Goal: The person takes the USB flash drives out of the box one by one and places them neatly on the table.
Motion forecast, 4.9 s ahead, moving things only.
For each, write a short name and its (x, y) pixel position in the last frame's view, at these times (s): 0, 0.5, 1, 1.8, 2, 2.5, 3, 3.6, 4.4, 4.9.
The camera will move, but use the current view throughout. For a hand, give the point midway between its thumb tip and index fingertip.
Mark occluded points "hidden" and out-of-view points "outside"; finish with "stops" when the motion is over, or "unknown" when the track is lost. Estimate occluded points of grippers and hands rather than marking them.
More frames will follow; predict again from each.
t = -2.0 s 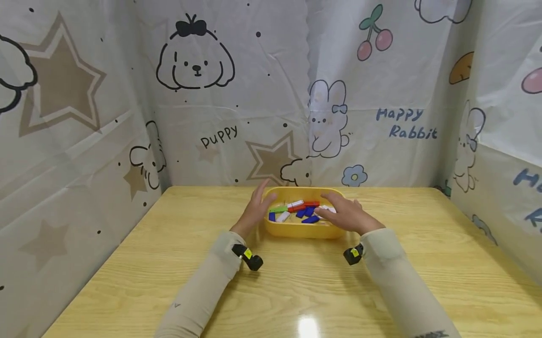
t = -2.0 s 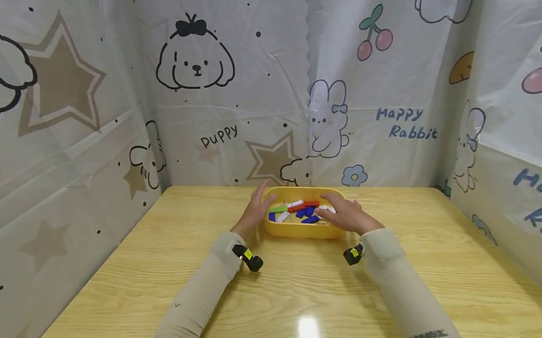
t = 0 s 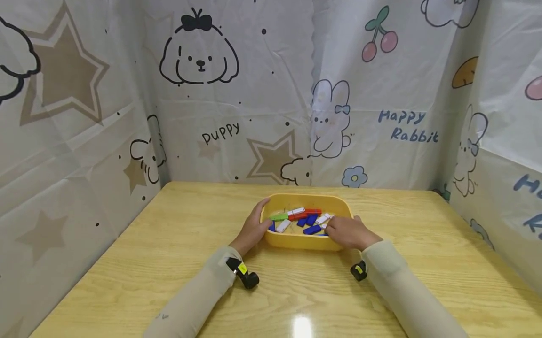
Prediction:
white USB flash drive: hidden hidden hidden (327, 224) (329, 219) (329, 209) (311, 234) (313, 266) (309, 271) (309, 271)
right hand: (318, 228) (320, 229) (324, 230) (320, 216) (321, 209) (320, 203) (303, 225) (305, 255) (300, 261) (299, 261)

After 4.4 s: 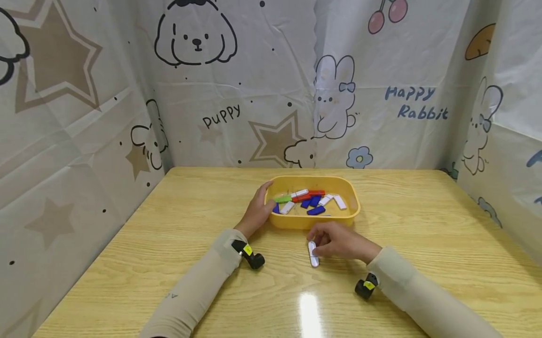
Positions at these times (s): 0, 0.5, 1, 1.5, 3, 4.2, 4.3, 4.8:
light blue USB flash drive: hidden hidden hidden hidden hidden (312, 208) (314, 205) (323, 197)
right hand: (304, 244) (303, 244) (305, 242) (313, 210) (309, 210) (312, 212) (310, 210) (314, 195)

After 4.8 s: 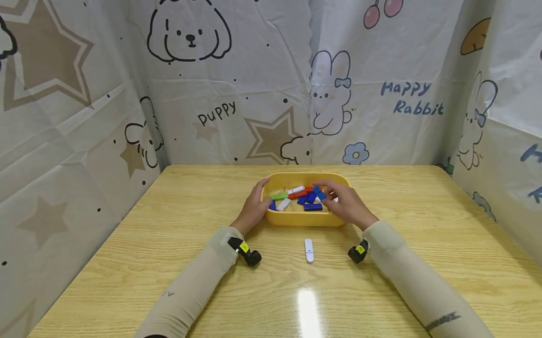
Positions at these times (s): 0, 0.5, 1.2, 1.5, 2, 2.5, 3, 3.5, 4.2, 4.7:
light blue USB flash drive: (319, 193) (328, 186) (323, 190) (319, 195) (322, 215) (322, 240) (323, 248) stops
right hand: (310, 192) (318, 186) (314, 191) (311, 196) (313, 214) (313, 238) (314, 249) stops

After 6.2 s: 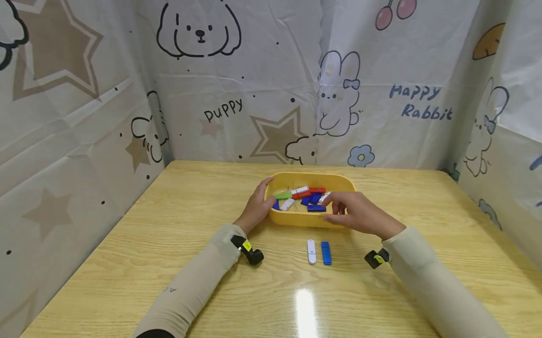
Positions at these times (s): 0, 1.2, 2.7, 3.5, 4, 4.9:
dark blue USB flash drive: (317, 208) (317, 208) (317, 210) (319, 199) (321, 192) (320, 191)
right hand: (315, 213) (308, 208) (311, 209) (307, 196) (309, 194) (310, 193)

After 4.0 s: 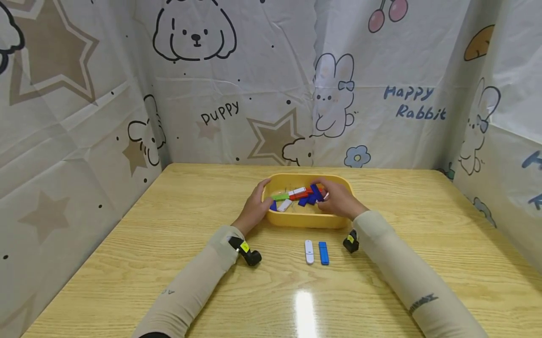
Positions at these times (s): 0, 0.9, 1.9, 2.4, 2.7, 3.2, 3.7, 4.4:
dark blue USB flash drive: (318, 192) (316, 192) (317, 190) (326, 201) (332, 214) (338, 232) (341, 245) (338, 252)
right hand: (306, 194) (307, 194) (308, 192) (315, 203) (322, 214) (328, 233) (331, 245) (328, 252)

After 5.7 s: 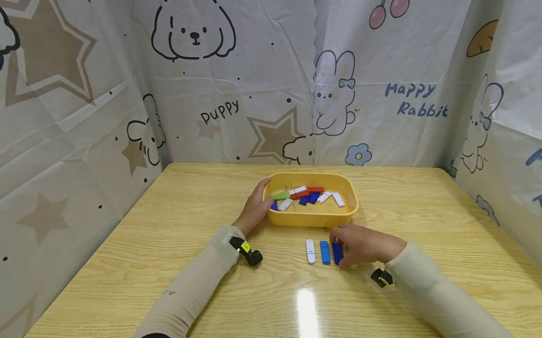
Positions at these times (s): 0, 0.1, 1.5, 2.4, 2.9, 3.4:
right hand: (328, 253) (327, 253) (326, 225) (325, 198) (327, 198) (329, 197)

